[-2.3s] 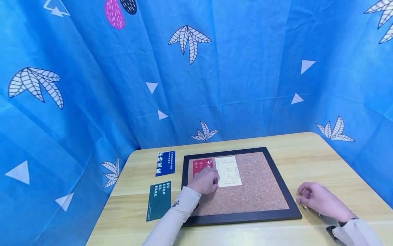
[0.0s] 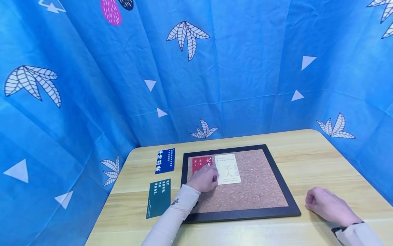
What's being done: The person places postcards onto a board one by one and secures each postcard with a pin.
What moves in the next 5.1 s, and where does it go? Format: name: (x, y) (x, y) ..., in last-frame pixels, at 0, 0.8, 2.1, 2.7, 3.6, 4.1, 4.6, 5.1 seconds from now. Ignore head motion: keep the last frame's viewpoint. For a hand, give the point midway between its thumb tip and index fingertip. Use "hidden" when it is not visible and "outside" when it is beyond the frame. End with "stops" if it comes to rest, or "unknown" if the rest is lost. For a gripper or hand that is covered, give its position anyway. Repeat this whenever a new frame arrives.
small metal thumbtack: hidden hidden (293, 189) (287, 182) (277, 170) (272, 166) (267, 159) (259, 154)
right hand: (306, 207) (303, 201) (291, 190) (285, 184) (276, 172) (271, 168) (264, 161) (256, 155)

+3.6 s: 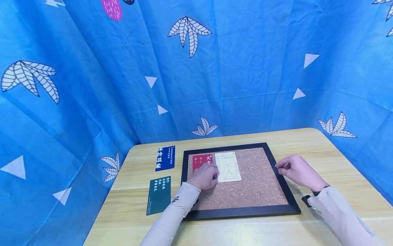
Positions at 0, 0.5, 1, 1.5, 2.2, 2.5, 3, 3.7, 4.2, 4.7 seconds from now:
small metal thumbtack: (278, 169) (273, 165) (268, 158) (260, 152) (249, 150) (245, 150) (240, 150) (234, 151) stops
right hand: (276, 170) (271, 166) (265, 159) (257, 154) (247, 151) (244, 152) (239, 152) (234, 154) stops

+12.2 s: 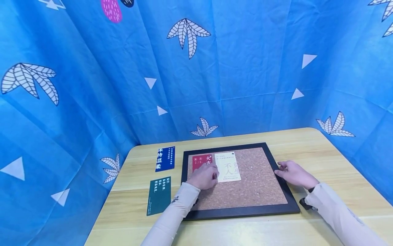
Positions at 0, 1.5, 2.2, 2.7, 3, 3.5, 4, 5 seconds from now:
left hand: (216, 181) (194, 155) (162, 148) (157, 158) (160, 162) (158, 164) (155, 163) (155, 163)

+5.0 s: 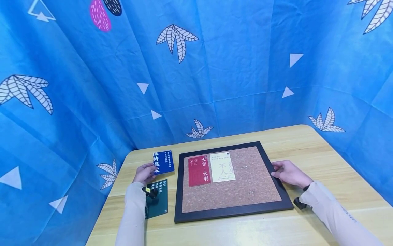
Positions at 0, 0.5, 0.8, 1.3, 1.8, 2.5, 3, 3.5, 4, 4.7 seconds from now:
blue postcard with white text: (163, 163) (168, 159) (173, 157) (184, 153) (195, 152) (212, 155) (219, 158) (226, 161) (230, 164) (229, 166)
left hand: (152, 166) (156, 163) (162, 159) (172, 156) (183, 154) (200, 157) (207, 159) (214, 162) (219, 165) (217, 167)

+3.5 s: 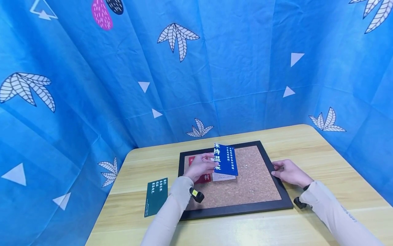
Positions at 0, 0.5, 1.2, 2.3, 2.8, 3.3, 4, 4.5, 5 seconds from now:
blue postcard with white text: (226, 160) (230, 163) (229, 165) (236, 165) (241, 165) (244, 164) stops
left hand: (214, 161) (219, 163) (217, 166) (224, 168) (228, 168) (231, 167) (233, 165) (234, 165) (237, 167)

